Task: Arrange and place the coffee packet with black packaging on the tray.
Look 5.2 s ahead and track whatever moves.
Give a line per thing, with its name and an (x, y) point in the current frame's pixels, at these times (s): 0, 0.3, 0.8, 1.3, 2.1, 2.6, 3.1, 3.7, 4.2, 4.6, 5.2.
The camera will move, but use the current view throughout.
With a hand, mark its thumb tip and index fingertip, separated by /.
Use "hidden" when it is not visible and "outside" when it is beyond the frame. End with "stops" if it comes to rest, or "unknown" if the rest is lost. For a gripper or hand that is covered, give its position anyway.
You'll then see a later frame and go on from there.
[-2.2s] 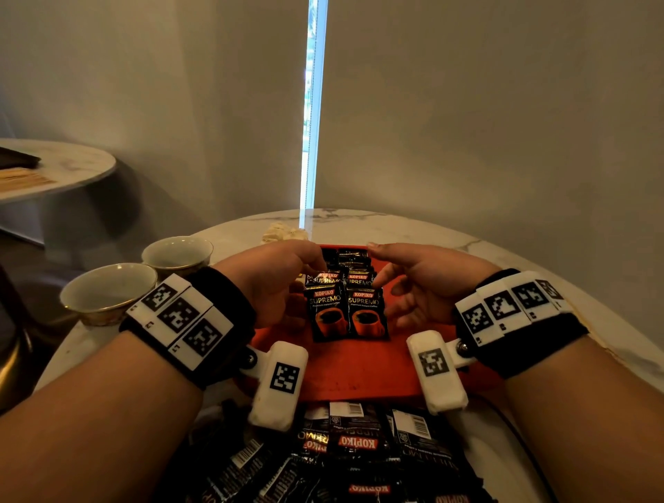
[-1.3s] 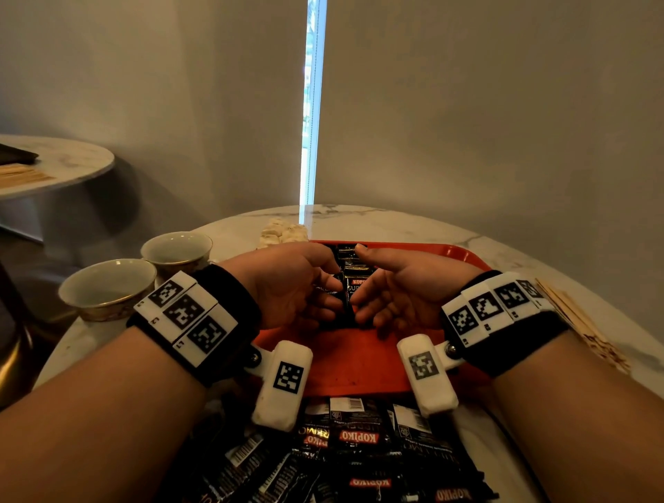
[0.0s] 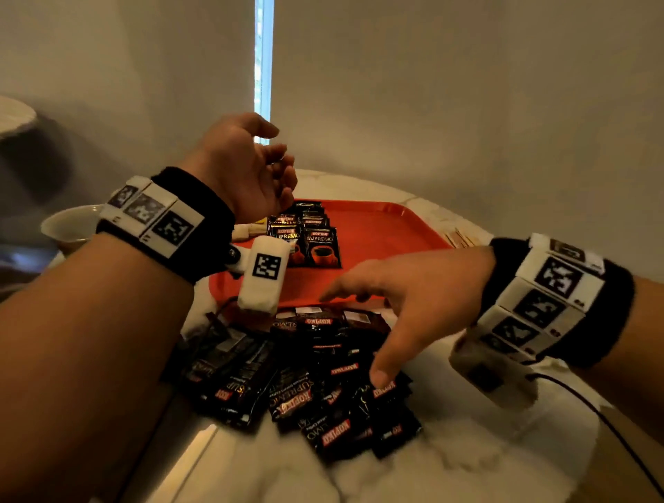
stack of black coffee packets: (337, 347) (337, 347) (375, 347) (378, 332) (400, 200) (352, 202) (305, 178) (327, 205) (285, 179) (322, 197) (300, 191)
black coffee packet: hidden hidden hidden hidden (385, 351) (385, 351) (382, 350) (337, 182) hidden hidden hidden
black coffee packet: (390, 410) (390, 410) (390, 410) (390, 410) (390, 410) (390, 410) (390, 410) (390, 410) (392, 384) (401, 218) (303, 192)
left hand: (275, 136)/(282, 150) (309, 121)/(319, 138) (314, 160)/(323, 177) (309, 164)/(320, 181) (383, 164)/(387, 197) (343, 172)/(364, 187) (318, 160)/(314, 141) (359, 199)/(373, 197) (294, 129)/(297, 149) (347, 160)/(361, 171) (306, 171)/(315, 158)
right hand: (371, 382)/(318, 298) (398, 435)/(339, 328) (399, 399)/(347, 326) (395, 346)/(366, 334) (418, 201)/(403, 201) (349, 242)/(347, 172) (383, 372)/(371, 332) (359, 167)/(357, 215) (390, 395)/(376, 346) (405, 225)/(408, 189) (358, 415)/(321, 367)

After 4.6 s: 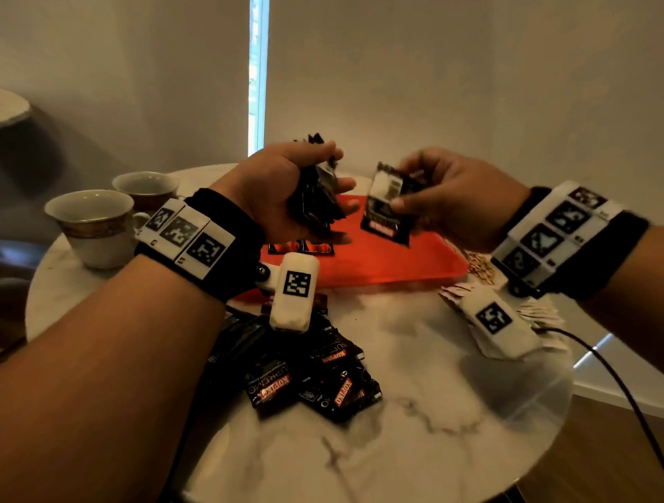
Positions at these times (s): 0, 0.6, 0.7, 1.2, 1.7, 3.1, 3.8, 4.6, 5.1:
stack of black coffee packets: (316, 187) (294, 181) (295, 180) (294, 181) (294, 184) (328, 181) (337, 186) (296, 162) (333, 183)
black coffee packet: (390, 203) (297, 180) hidden hidden hidden hidden hidden hidden hidden
small bunch of black coffee packets: (337, 384) (337, 384) (337, 384) (323, 374) (343, 332) (352, 164) hidden hidden hidden
black coffee packet: hidden hidden hidden hidden hidden (378, 342) (378, 342) (387, 297) (354, 171)
left hand: (340, 148)/(354, 160) (301, 159)/(310, 147) (302, 159)/(312, 146) (301, 156)/(312, 145) (301, 161)/(312, 149) (338, 118)/(367, 161) (355, 146)/(387, 157) (303, 129)/(318, 134) (350, 146)/(363, 168)
right hand: (394, 211)/(397, 177) (348, 382)/(314, 341) (353, 413)/(294, 366) (355, 381)/(309, 358) (396, 319)/(359, 312) (360, 176)/(336, 152) (317, 225)/(354, 118) (382, 298)/(374, 277) (345, 168)/(354, 168)

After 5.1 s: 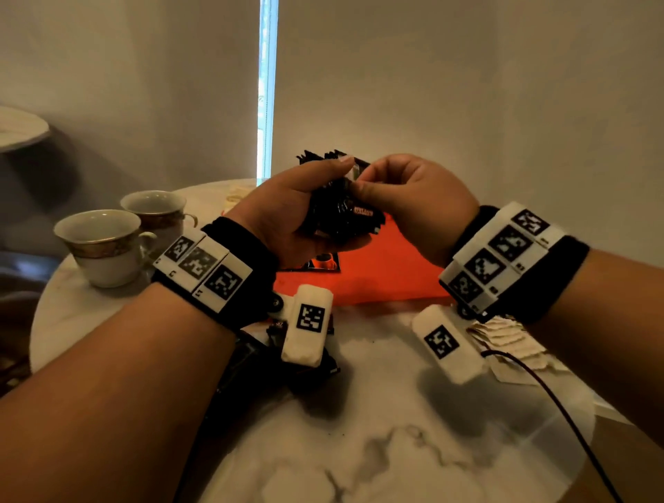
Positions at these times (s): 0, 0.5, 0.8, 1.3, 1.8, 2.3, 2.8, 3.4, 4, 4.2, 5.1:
stack of black coffee packets: (338, 202) (338, 189) (333, 194) (234, 144) (203, 123) (146, 105) (253, 147) (287, 210) (284, 215) (286, 215) (285, 202)
pile of black coffee packets: (244, 368) (244, 368) (244, 368) (244, 368) (244, 368) (203, 370) (308, 367) (326, 356) stops
black coffee packet: hidden hidden hidden hidden hidden hidden hidden (375, 322) (381, 308) (392, 295) (295, 192)
left hand: (355, 166)/(368, 187) (347, 141)/(381, 167) (347, 154)/(370, 167) (214, 100)/(268, 115) (178, 76)/(226, 87) (112, 48)/(181, 68) (249, 100)/(285, 122) (285, 176)/(308, 180) (282, 181)/(302, 189) (283, 181)/(303, 192) (287, 164)/(310, 182)
right hand: (350, 187)/(359, 187) (323, 228)/(366, 170) (313, 224)/(348, 174) (316, 390)/(273, 323) (280, 394)/(267, 304) (211, 401)/(167, 360) (327, 378)/(268, 354) (384, 332)/(355, 312) (388, 310)/(365, 303) (391, 299)/(366, 290) (303, 202)/(287, 151)

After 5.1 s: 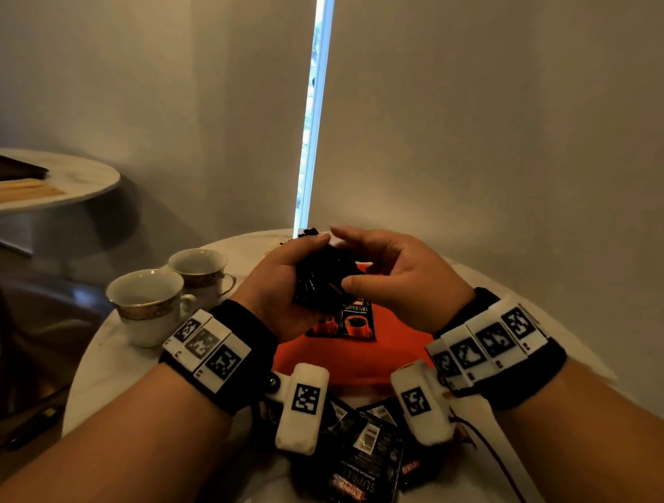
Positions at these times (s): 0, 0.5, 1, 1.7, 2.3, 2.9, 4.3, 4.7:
stack of black coffee packets: (324, 275) (341, 280) (323, 281) (298, 284) (302, 287) (304, 286) (297, 284) (301, 289)
black Kopiko coffee packet: hidden hidden (355, 264) (340, 300) (330, 325) stops
left hand: (328, 236)/(350, 251) (344, 243)/(372, 260) (321, 249)/(350, 258) (305, 254)/(317, 269) (308, 254)/(326, 274) (309, 257)/(330, 279) (308, 253)/(321, 271) (310, 256)/(322, 271)
right hand: (343, 279)/(330, 228) (340, 313)/(363, 262) (364, 277)/(344, 248) (355, 309)/(350, 292) (344, 316)/(341, 306) (341, 294)/(344, 307) (358, 253)/(347, 303) (340, 269)/(332, 324)

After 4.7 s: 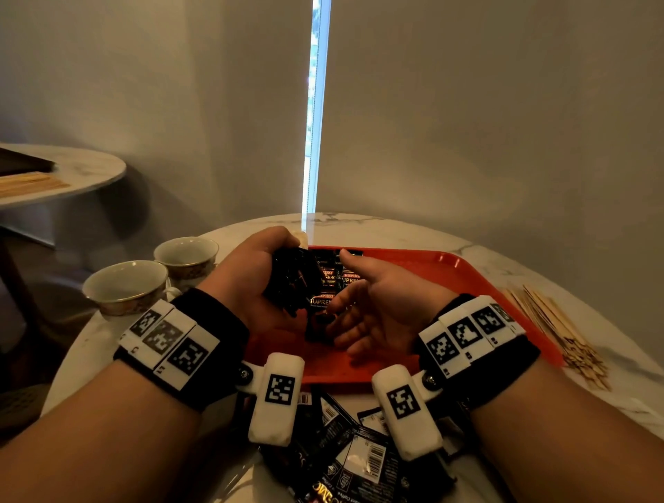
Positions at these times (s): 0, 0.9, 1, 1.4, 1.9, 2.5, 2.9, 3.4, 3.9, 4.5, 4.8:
stack of black coffee packets: (294, 279) (304, 270) (303, 273) (291, 266) (296, 293) (301, 287) (306, 276) (300, 281) (281, 277) (291, 294) (288, 296)
black Kopiko coffee packet: hidden (335, 247) (351, 227) (375, 292) (366, 311) (368, 318) stops
black Kopiko coffee packet: hidden hidden hidden hidden hidden hidden (322, 254) (323, 260) (344, 285) (325, 316) (324, 321)
left hand: (303, 242)/(318, 258) (307, 232)/(345, 250) (308, 236)/(336, 245) (293, 228)/(312, 236) (307, 257)/(319, 271) (309, 254)/(321, 262) (309, 243)/(335, 252) (310, 238)/(339, 260) (297, 238)/(307, 251) (309, 257)/(326, 274) (309, 259)/(319, 278)
right hand: (337, 256)/(330, 316) (350, 271)/(337, 245) (360, 242)/(351, 233) (387, 292)/(380, 271) (384, 307)/(374, 293) (378, 280)/(376, 278) (349, 287)/(330, 248) (343, 273)/(330, 250) (358, 267)/(359, 269) (344, 295)/(343, 287) (337, 294)/(341, 293)

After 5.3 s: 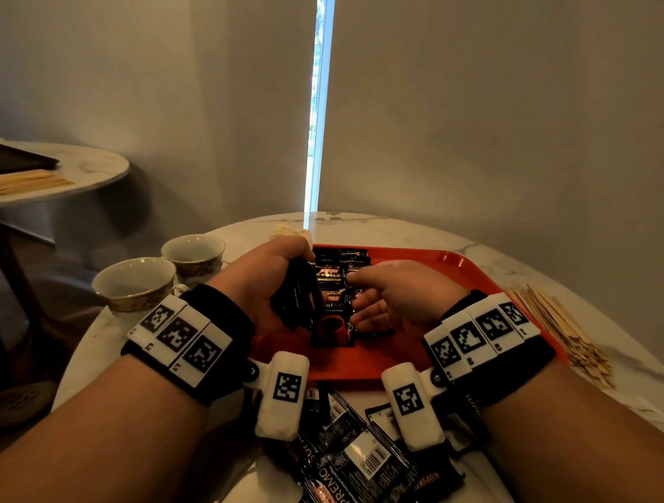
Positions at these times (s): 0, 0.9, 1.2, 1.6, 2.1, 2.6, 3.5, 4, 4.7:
stack of black coffee packets: (296, 294) (294, 286) (317, 275) (339, 286) (346, 299) (336, 311) (308, 280) (306, 285) (306, 295)
black Kopiko coffee packet: hidden hidden (327, 248) (356, 255) (370, 267) (378, 281) (376, 312) (376, 319) (370, 326)
left hand: (315, 256)/(328, 273) (309, 249)/(315, 266) (320, 243)/(345, 258) (352, 248)/(364, 256) (362, 260)/(382, 269) (369, 271)/(382, 286) (316, 230)/(337, 255) (320, 238)/(336, 269) (327, 251)/(339, 276)
right hand: (343, 278)/(355, 282) (362, 254)/(361, 269) (407, 218)/(390, 222) (417, 275)/(413, 247) (401, 296)/(391, 265) (401, 286)/(389, 271) (404, 331)/(387, 313) (401, 322)/(388, 321) (393, 321)/(383, 318)

